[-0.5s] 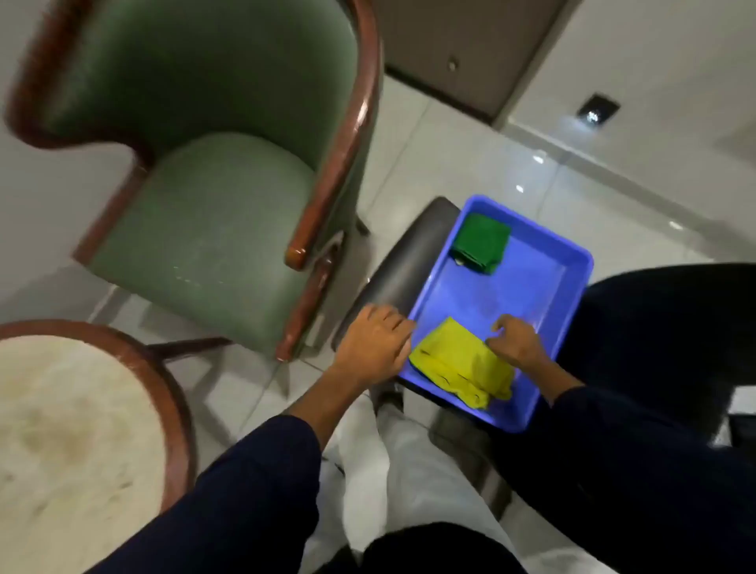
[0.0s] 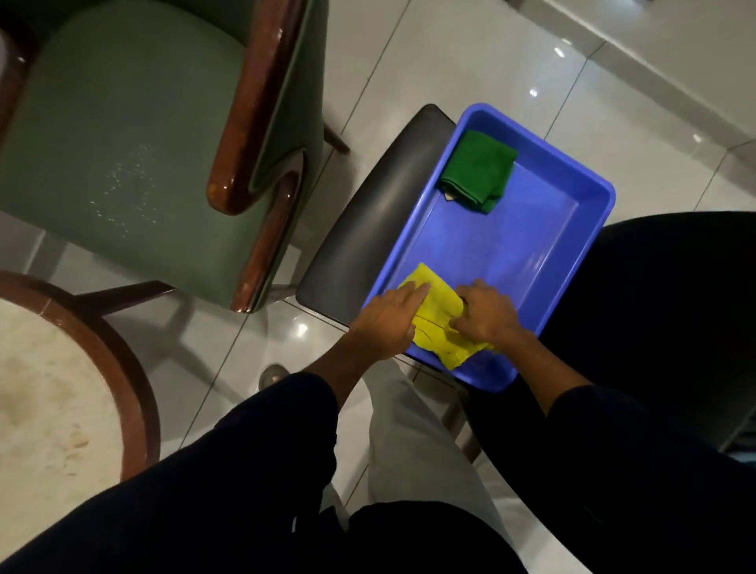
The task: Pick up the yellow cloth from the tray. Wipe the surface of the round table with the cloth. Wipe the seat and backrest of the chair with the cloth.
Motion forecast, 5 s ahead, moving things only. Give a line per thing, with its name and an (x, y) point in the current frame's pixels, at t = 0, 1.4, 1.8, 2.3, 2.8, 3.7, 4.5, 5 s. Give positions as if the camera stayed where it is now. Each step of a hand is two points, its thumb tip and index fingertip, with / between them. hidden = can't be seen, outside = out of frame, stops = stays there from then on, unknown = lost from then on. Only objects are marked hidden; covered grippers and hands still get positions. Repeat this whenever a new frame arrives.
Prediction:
yellow cloth: (439, 317) (14, 306) outside (64, 300) (182, 168) (177, 249) (151, 245) (122, 221)
left hand: (411, 325)/(424, 281) outside outside outside (40, 269)/outside (37, 272)/(3, 260) (58, 237)/(42, 226) (114, 223)/(114, 203)
right hand: (454, 322)/(460, 307) outside/(1, 278) outside (62, 267)/(55, 272) (158, 156)/(179, 122) (177, 277)/(144, 251) (175, 263)/(219, 235) (134, 222)/(150, 208)

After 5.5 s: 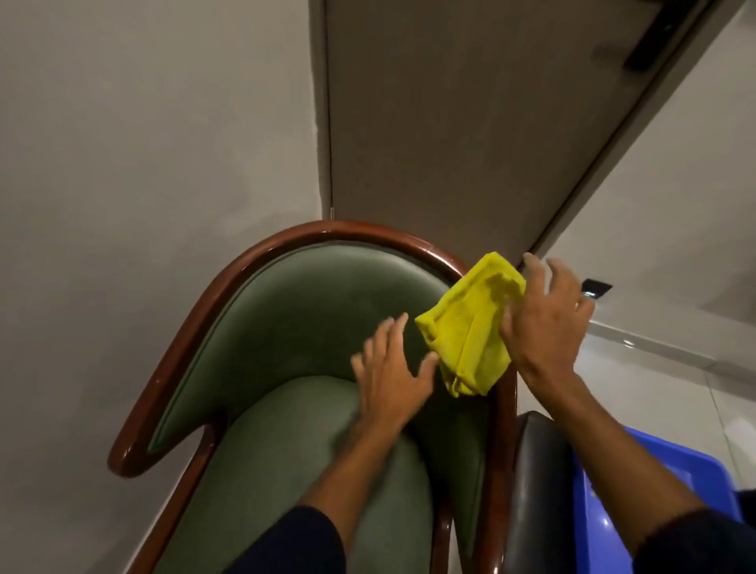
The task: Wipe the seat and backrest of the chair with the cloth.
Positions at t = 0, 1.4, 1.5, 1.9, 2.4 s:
yellow cloth: (472, 324) (394, 264) (437, 289) (483, 346) (664, 484)
left hand: (436, 359)/(403, 321) (267, 308)/(248, 255) (268, 308)/(249, 256) (397, 375)/(373, 355) (637, 488)/(625, 480)
right hand: (506, 304)/(523, 267) (397, 252)/(389, 222) (444, 273)/(443, 240) (492, 333)/(519, 333) (697, 481)/(658, 451)

